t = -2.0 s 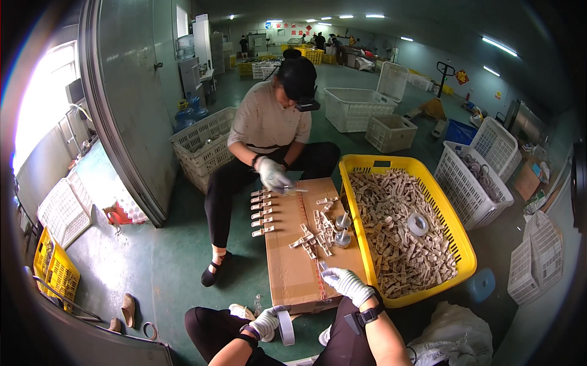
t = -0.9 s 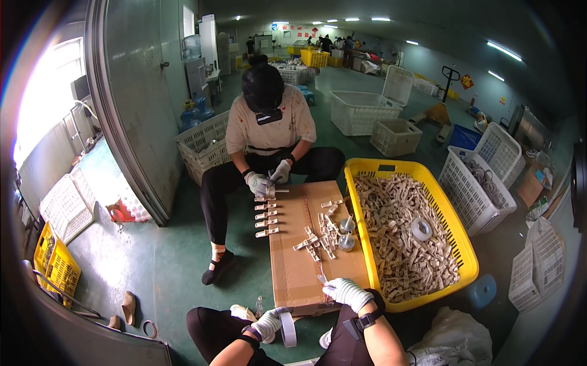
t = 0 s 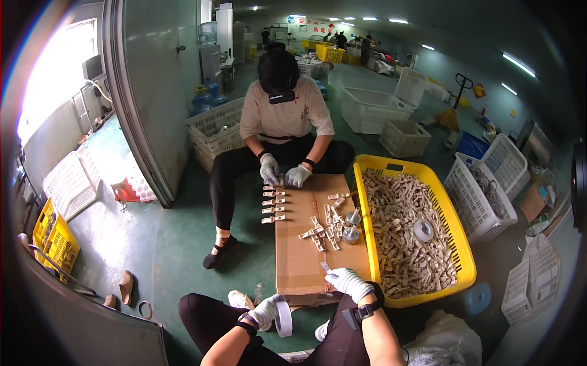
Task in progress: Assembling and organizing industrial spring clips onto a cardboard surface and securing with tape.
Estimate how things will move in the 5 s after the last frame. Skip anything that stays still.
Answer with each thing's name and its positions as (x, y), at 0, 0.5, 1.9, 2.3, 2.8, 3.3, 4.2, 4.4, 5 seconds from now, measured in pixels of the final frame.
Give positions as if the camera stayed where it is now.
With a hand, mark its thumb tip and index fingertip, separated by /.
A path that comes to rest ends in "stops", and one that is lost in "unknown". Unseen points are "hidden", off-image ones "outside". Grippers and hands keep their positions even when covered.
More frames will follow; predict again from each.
left hand: (284, 297)/(287, 301) (289, 295)/(284, 301) (291, 307)/(292, 298) (291, 308)/(292, 298) (288, 305)/(289, 298) (290, 310)/(290, 299) (289, 310)/(289, 297) (289, 299)/(290, 300) (291, 304)/(291, 303)
right hand: (327, 277)/(330, 277) (329, 277)/(330, 276) (326, 277)/(329, 278) (333, 266)/(332, 257) (331, 269)/(332, 258) (330, 270)/(332, 257) (330, 270)/(330, 259) (331, 270)/(332, 258) (335, 273)/(335, 270)

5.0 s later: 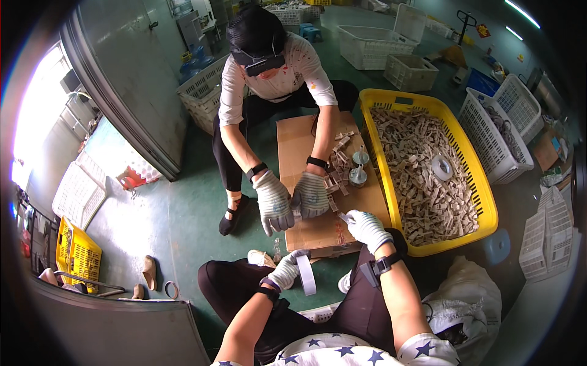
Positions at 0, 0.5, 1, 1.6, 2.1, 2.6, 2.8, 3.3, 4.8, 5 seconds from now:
white tape roll: (305, 274) (299, 265) (298, 265) (300, 271) (302, 270) (307, 278) (306, 282) (284, 273) (282, 253) (284, 250)
flat metal knife: (345, 218) (343, 219) (348, 223) (322, 230) (292, 243) (292, 243) (295, 239) (322, 214) (343, 211) (343, 211)
left hand: (307, 260)/(307, 257) (301, 255)/(299, 245) (300, 255)/(300, 243) (297, 264)/(299, 251) (300, 263)/(302, 250) (302, 270)/(308, 257) (299, 274)/(308, 260) (282, 262)/(287, 248) (272, 149)/(262, 149) (271, 149)/(253, 150)
right hand: (350, 221)/(350, 217) (346, 218)/(347, 220) (350, 226)/(350, 224) (331, 235)/(330, 231) (303, 242)/(301, 241) (302, 244)/(300, 240) (303, 244)/(299, 240) (327, 221)/(325, 212) (288, 287)/(276, 261) (286, 284)/(276, 249)

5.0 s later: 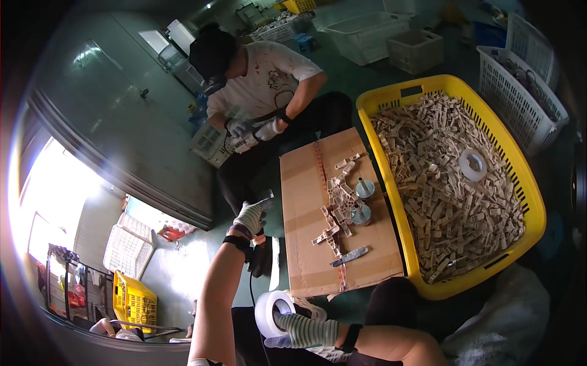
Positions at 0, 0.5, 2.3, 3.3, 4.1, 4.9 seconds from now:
white tape roll: (274, 315) (276, 313) (315, 340) (313, 337) (316, 330) (317, 329)
left hand: (271, 200)/(259, 201) (258, 198)/(260, 199) (294, 280)/(307, 276) (299, 286)/(304, 283) (315, 319)/(322, 311) (324, 323)/(325, 312)
right hand: (272, 346)/(269, 313) (274, 337)/(275, 308) (310, 340)/(308, 339) (308, 337)/(307, 340) (311, 326)/(307, 329) (310, 341)/(309, 336)

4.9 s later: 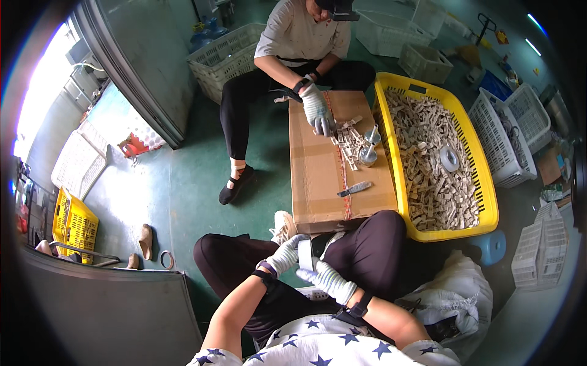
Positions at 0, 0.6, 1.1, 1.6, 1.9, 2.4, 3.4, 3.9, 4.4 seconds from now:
white tape roll: (305, 256) (309, 260) (307, 261) (304, 261) (301, 261) (299, 248) (303, 255) (308, 264) (322, 258)
handful of beige spring clips: hidden hidden hidden hidden hidden hidden (424, 182) (423, 129) (371, 127)
left hand: (310, 253)/(312, 241) (312, 255)/(311, 230) (313, 254)/(313, 239) (308, 251)/(311, 242) (306, 239)/(310, 239) (296, 240)/(301, 238) (298, 244)/(301, 243) (304, 245)/(308, 242) (312, 246)/(316, 241)
right hand: (303, 267)/(298, 262) (305, 265)/(299, 262) (305, 265)/(300, 263) (330, 252)/(330, 239) (412, 187)/(420, 177) (398, 176)/(412, 156) (407, 178)/(410, 174) (416, 122)/(418, 122) (346, 130)/(346, 123)

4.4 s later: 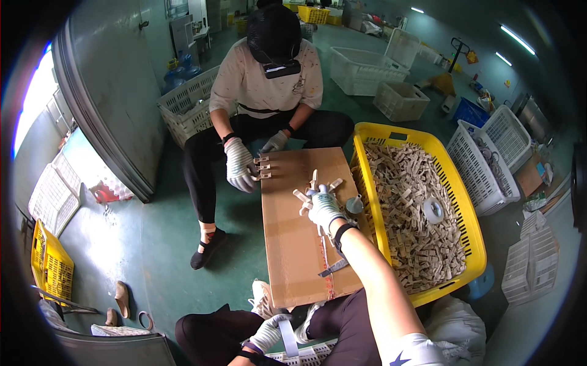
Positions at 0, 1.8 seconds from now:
white tape roll: (288, 338) (273, 348)
handful of beige spring clips: (316, 193) (280, 206)
right hand: (290, 206)/(289, 197) (310, 192)/(317, 182)

